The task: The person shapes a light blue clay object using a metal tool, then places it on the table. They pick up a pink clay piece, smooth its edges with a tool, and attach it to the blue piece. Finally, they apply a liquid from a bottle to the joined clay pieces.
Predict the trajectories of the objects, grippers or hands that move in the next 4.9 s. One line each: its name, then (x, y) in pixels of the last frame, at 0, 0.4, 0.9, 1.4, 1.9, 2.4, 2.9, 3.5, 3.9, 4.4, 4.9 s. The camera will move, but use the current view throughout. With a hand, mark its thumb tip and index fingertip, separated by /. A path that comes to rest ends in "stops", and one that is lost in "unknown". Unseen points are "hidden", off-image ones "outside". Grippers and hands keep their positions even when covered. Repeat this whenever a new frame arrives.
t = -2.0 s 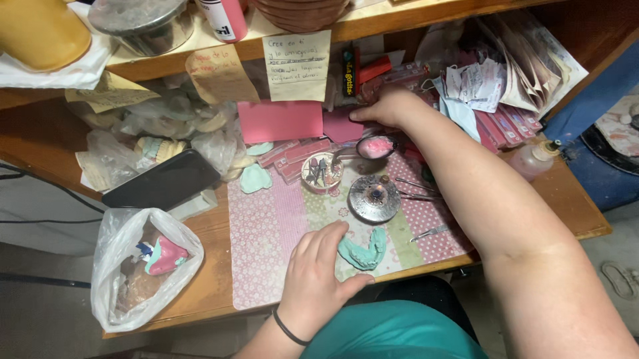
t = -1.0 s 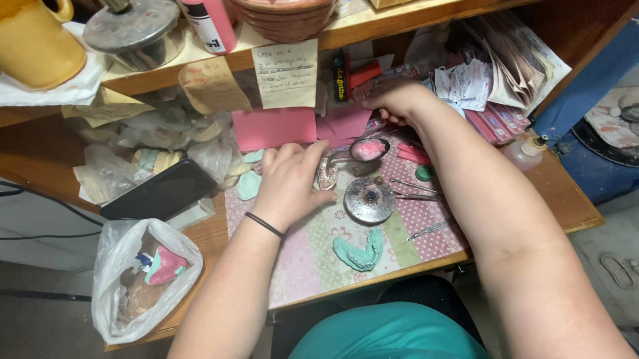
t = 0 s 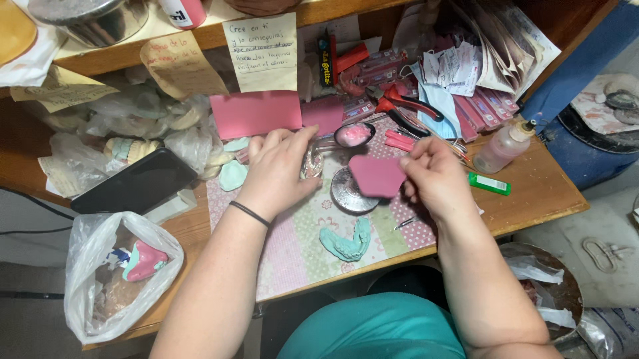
dark pink trapezoid wax sheet: (377, 176) (362, 191) (383, 171) (354, 204) (343, 200) (348, 186) (354, 224) (358, 209) (369, 181) (362, 188) (359, 187)
flat-handled metal scalpel: (409, 220) (409, 220) (409, 220) (409, 220) (430, 202) (447, 202) (460, 202) stops
left hand: (318, 183)/(314, 129) (320, 165)/(312, 173) (329, 178)/(320, 197) (338, 185)/(333, 200) (325, 180)/(321, 198) (321, 172)/(327, 179) (338, 186)/(358, 182) (330, 195)/(330, 210) (320, 163)/(311, 178) stops
right hand: (403, 161)/(411, 156) (386, 173)/(395, 166) (411, 158)/(421, 153) (376, 186)/(386, 178) (428, 215)/(426, 211) (397, 196)/(391, 190) (365, 215)/(370, 185) (381, 195)/(386, 185) (394, 175)/(403, 171) (387, 180)/(396, 173) (384, 180)/(394, 175)

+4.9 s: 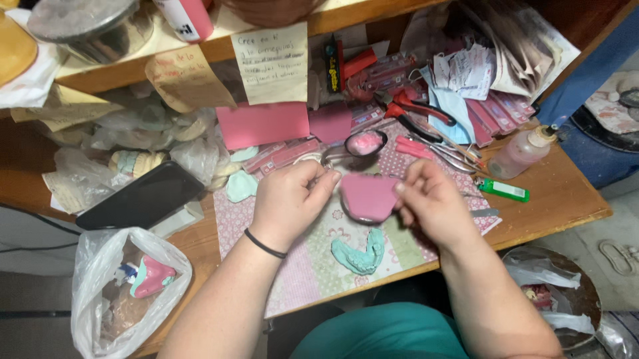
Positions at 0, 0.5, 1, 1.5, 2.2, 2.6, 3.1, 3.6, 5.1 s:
dark pink trapezoid wax sheet: (370, 195) (388, 177) (375, 193) (343, 197) (377, 195) (372, 201) (382, 181) (377, 188) (379, 194)
left hand: (336, 173)/(323, 187) (329, 172)/(318, 184) (332, 174)/(322, 193) (315, 184)/(314, 204) (347, 203)/(344, 201) (338, 189)/(333, 178) (332, 182)/(321, 176) (334, 180)/(319, 190) (335, 194)/(335, 194)
right hand: (396, 188)/(407, 182) (417, 170)/(428, 166) (402, 183)/(413, 176) (399, 185)/(412, 180) (399, 192)/(406, 187) (393, 203)/(403, 190) (404, 187)/(413, 180) (399, 192)/(409, 185) (404, 187)/(418, 179)

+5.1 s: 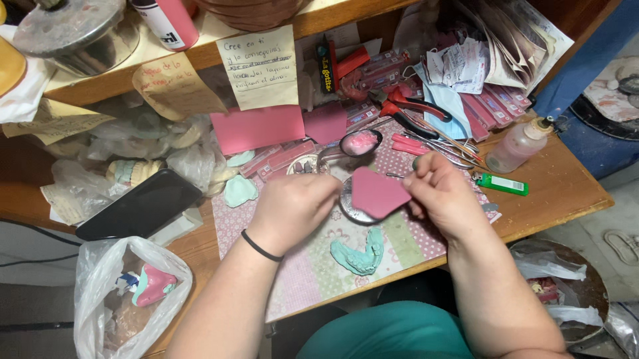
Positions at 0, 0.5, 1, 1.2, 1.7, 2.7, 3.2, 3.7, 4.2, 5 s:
dark pink trapezoid wax sheet: (378, 192) (379, 191) (382, 197) (386, 195) (367, 211) (350, 207) (362, 192) (386, 176) (386, 176) (366, 197)
left hand: (334, 194)/(334, 194) (327, 184)/(321, 180) (326, 180)/(316, 180) (329, 181)/(316, 182) (338, 186)/(333, 196) (326, 190)/(330, 201) (335, 185)/(335, 187) (341, 196)/(329, 194) (335, 189)/(319, 192) (334, 184)/(318, 189)
right hand: (404, 184)/(417, 176) (407, 181)/(419, 175) (409, 187)/(422, 180) (413, 183)/(425, 178) (395, 199)/(408, 190) (396, 188)/(410, 184) (407, 181)/(410, 184) (411, 180)/(424, 173) (411, 180)/(423, 174) (394, 197)/(405, 190)

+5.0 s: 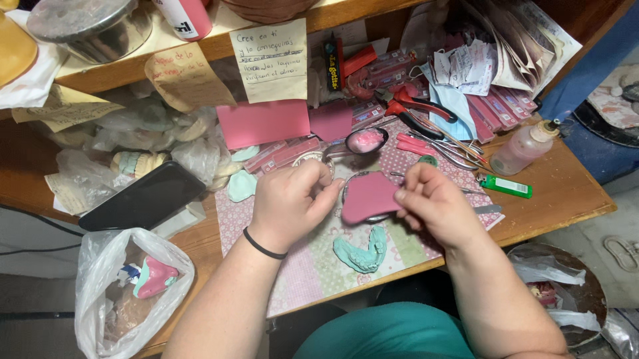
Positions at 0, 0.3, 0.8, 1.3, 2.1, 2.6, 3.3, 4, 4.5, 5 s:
dark pink trapezoid wax sheet: (369, 196) (365, 200) (381, 179) (372, 190) (365, 197) (372, 207) (381, 189) (382, 187) (379, 197) (376, 187)
left hand: (339, 182)/(323, 187) (330, 172)/(320, 185) (330, 172)/(316, 186) (352, 206)/(349, 217) (342, 206)/(341, 219) (339, 192)/(345, 190) (331, 175)/(332, 171) (332, 177)/(331, 172) (336, 180)/(336, 171) (352, 195)/(354, 194)
right hand: (397, 197)/(409, 190) (393, 201)/(404, 192) (406, 184)/(417, 180) (397, 191)/(409, 186) (405, 184)/(416, 180) (401, 194)/(407, 187) (411, 180)/(422, 175) (412, 180)/(424, 175) (408, 183)/(419, 177) (414, 183)/(408, 180)

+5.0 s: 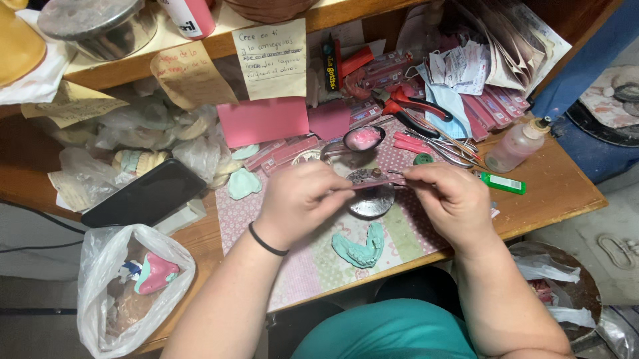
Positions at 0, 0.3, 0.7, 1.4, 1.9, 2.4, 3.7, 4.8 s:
dark pink trapezoid wax sheet: (374, 183) (387, 176) (356, 176) (396, 178) (363, 173) (373, 186) (358, 184) (375, 177)
left hand: (352, 191)/(353, 190) (359, 197)/(355, 197) (330, 180)/(325, 182) (364, 199)/(362, 198) (336, 185)/(327, 186) (340, 190)/(342, 191) (335, 174)/(334, 150) (344, 189)/(338, 189)
right hand: (412, 180)/(406, 177) (424, 177)/(416, 178) (390, 190)/(387, 190) (435, 176)/(427, 177) (398, 187)/(392, 185) (406, 194)/(404, 190) (386, 186)/(397, 164) (412, 182)/(409, 181)

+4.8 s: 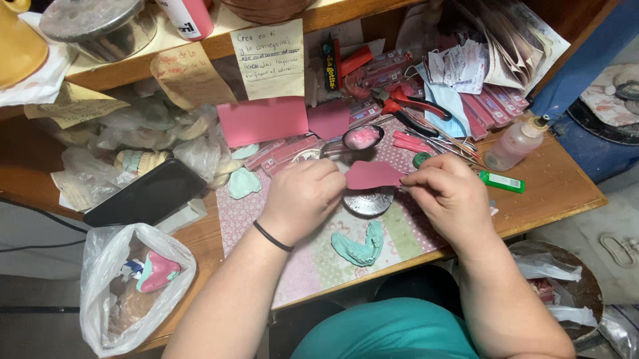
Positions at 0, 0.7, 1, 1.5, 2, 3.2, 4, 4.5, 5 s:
dark pink trapezoid wax sheet: (373, 176) (356, 192) (357, 189) (376, 182) (391, 177) (359, 197) (387, 180) (379, 178) (366, 241)
left hand: (343, 188)/(337, 188) (334, 178)/(331, 164) (332, 175)/(334, 159) (351, 192)/(353, 187) (359, 195)/(354, 196) (335, 182)/(334, 169) (349, 188)/(352, 189) (344, 186)/(343, 187) (335, 236)/(330, 233)
right hand: (410, 181)/(407, 180) (386, 188)/(396, 173) (385, 188)/(397, 174) (406, 181)/(406, 176) (426, 175)/(422, 174) (384, 193)/(398, 180) (422, 171)/(422, 171) (415, 174)/(412, 172) (396, 220)/(397, 210)

